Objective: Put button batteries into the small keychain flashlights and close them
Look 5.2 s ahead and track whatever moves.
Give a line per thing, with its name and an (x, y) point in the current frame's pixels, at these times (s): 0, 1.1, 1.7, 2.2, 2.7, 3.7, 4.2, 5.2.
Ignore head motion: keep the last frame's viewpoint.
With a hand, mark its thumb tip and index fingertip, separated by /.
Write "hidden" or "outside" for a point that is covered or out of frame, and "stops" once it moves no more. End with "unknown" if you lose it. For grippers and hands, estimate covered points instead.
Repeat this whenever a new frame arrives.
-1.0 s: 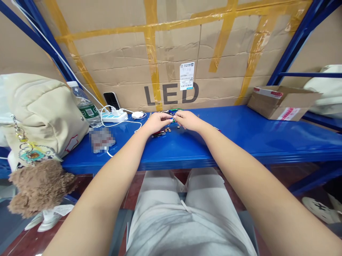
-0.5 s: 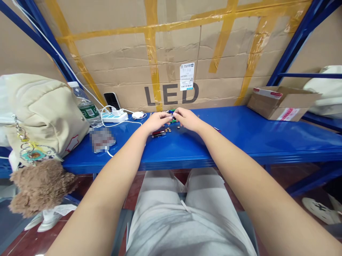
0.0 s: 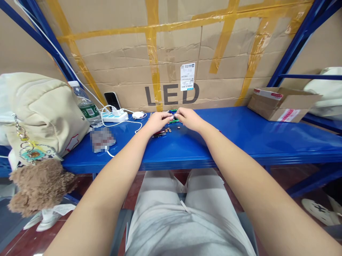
blue keychain flashlight: (173, 116) (170, 116) (167, 115) (167, 118) (169, 118) (166, 116) (156, 108) hidden
left hand: (173, 118)/(175, 118) (173, 115)/(172, 119) (173, 115)/(171, 122) (169, 105)/(170, 120) (168, 107)/(171, 121) (167, 106)/(167, 117) (152, 106)/(157, 104) (159, 127)/(162, 127)
right hand: (176, 115)/(179, 119) (175, 120)/(179, 123) (173, 123)/(175, 127) (172, 117)/(175, 123) (172, 116)/(173, 122) (172, 116)/(174, 121) (171, 117)/(172, 121) (171, 132)/(169, 131)

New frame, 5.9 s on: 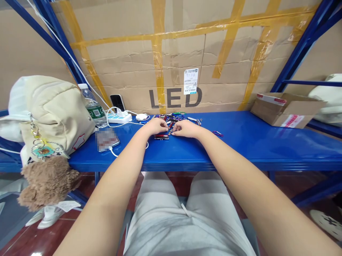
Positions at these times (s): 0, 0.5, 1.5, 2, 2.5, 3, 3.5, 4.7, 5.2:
red keychain flashlight: (160, 136) (161, 136) (168, 127) (168, 124) stops
silver button battery: (171, 133) (171, 133) (171, 124) hidden hidden hidden hidden hidden hidden
silver button battery: hidden hidden (180, 131) (180, 131) (171, 123) hidden hidden hidden hidden
left hand: (168, 130)/(168, 130) (167, 139)/(165, 137) (172, 129)/(172, 127) (170, 126)/(170, 122) (172, 128)/(174, 125) (171, 127)/(172, 124) (171, 127)/(173, 124) (174, 128)/(175, 125) (174, 128)/(175, 125)
right hand: (174, 134)/(174, 134) (175, 134)/(173, 134) (171, 124)/(170, 123) (180, 131)/(181, 132) (172, 123)/(171, 122) (173, 128)/(173, 125) (174, 131)/(175, 132) (173, 119)/(175, 123) (175, 121)/(174, 121)

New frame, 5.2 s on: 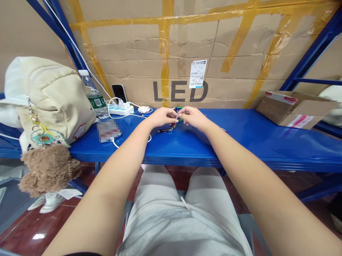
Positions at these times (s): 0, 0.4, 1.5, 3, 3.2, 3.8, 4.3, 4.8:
red keychain flashlight: (176, 118) (174, 118) (172, 113) (179, 116) (180, 115) stops
left hand: (178, 122)/(179, 119) (177, 116)/(177, 113) (175, 112)/(174, 109) (180, 119)/(180, 116) (180, 117)/(182, 116) (182, 117)/(185, 117) (182, 112)/(185, 112) (182, 115)/(184, 115)
right hand: (180, 115)/(178, 115) (185, 112)/(184, 112) (208, 130)/(217, 136) (185, 103)/(188, 102) (185, 112)/(188, 109) (183, 116)/(185, 112) (183, 110)/(186, 110) (184, 114)/(185, 116)

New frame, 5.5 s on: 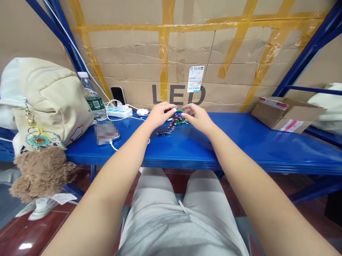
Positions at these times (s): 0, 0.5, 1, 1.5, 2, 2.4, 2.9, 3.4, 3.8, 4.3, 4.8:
red keychain flashlight: (175, 110) (179, 118) (181, 119) (181, 121) (178, 117) (176, 119) (178, 119) (173, 120) (174, 124) (174, 125) (177, 116)
flashlight end cap with keychain clip: hidden hidden hidden hidden hidden hidden hidden (202, 122) (201, 122) (198, 122) (187, 118)
left hand: (176, 110)/(178, 111) (180, 119)/(181, 121) (182, 120)/(183, 123) (184, 124)/(182, 128) (179, 117)/(180, 119) (179, 118)/(180, 121) (182, 120)/(181, 121) (177, 113)/(178, 116) (178, 116)/(178, 119) (181, 120)/(180, 122) (180, 116)/(182, 116)
right hand: (181, 115)/(181, 111) (181, 118)/(183, 120) (181, 118)/(185, 121) (183, 119)/(189, 124) (183, 115)/(181, 117) (181, 117)/(179, 118) (181, 118)/(184, 121) (206, 126)/(214, 130) (200, 124)/(200, 123) (196, 123)/(199, 126) (189, 118)/(190, 119)

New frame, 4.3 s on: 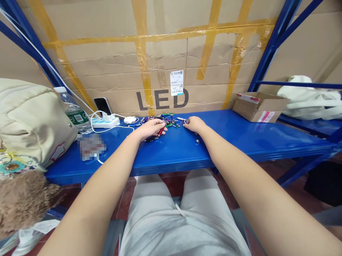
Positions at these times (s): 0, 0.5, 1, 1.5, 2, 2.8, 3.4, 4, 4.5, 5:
red keychain flashlight: (161, 130) (162, 121) (166, 124) (167, 125) (164, 122) (166, 124) (167, 122) (165, 120) (152, 119) (152, 117)
flashlight end cap with keychain clip: (184, 124) (173, 122) (169, 125) (169, 125) (168, 123) (170, 123) (170, 122) (170, 120) hidden hidden
left hand: (167, 124)/(167, 126) (166, 121)/(167, 120) (170, 125)/(168, 125) (170, 126)/(167, 126) (167, 122)/(165, 126) (167, 123)/(168, 127) (168, 120)/(170, 119) (168, 120)/(169, 120) (152, 116)/(154, 115) (149, 112)/(153, 109)
right hand: (183, 125)/(187, 127) (174, 121)/(176, 122) (171, 127)/(172, 125) (171, 126)/(169, 124) (168, 127)/(168, 126) (173, 121)/(173, 125) (171, 123)/(172, 124) (171, 120)/(174, 128) (176, 113)/(173, 119) (173, 117)/(172, 123)

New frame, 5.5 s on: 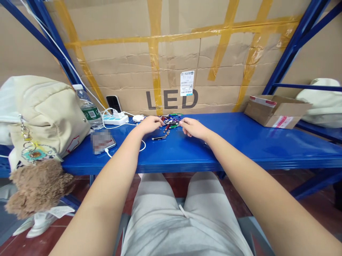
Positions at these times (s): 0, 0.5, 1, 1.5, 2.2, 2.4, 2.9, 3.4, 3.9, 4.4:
blue keychain flashlight: hidden hidden hidden hidden hidden hidden (144, 123) (144, 123) (152, 126) (154, 126)
left hand: (158, 124)/(164, 126) (166, 129)/(172, 129) (170, 131)/(177, 132) (169, 129)/(172, 131) (172, 133)/(174, 134) (172, 134)/(175, 135) (167, 126)/(167, 129) (143, 128)/(146, 123) (146, 122)/(151, 121) (152, 124)/(153, 118)
right hand: (179, 123)/(182, 128) (186, 117)/(184, 120) (195, 123)/(188, 121) (193, 126)/(187, 126) (187, 131)/(185, 132) (183, 135)/(181, 136) (183, 135)/(179, 136) (181, 135)/(178, 135) (180, 133)/(178, 135) (179, 132)/(178, 135)

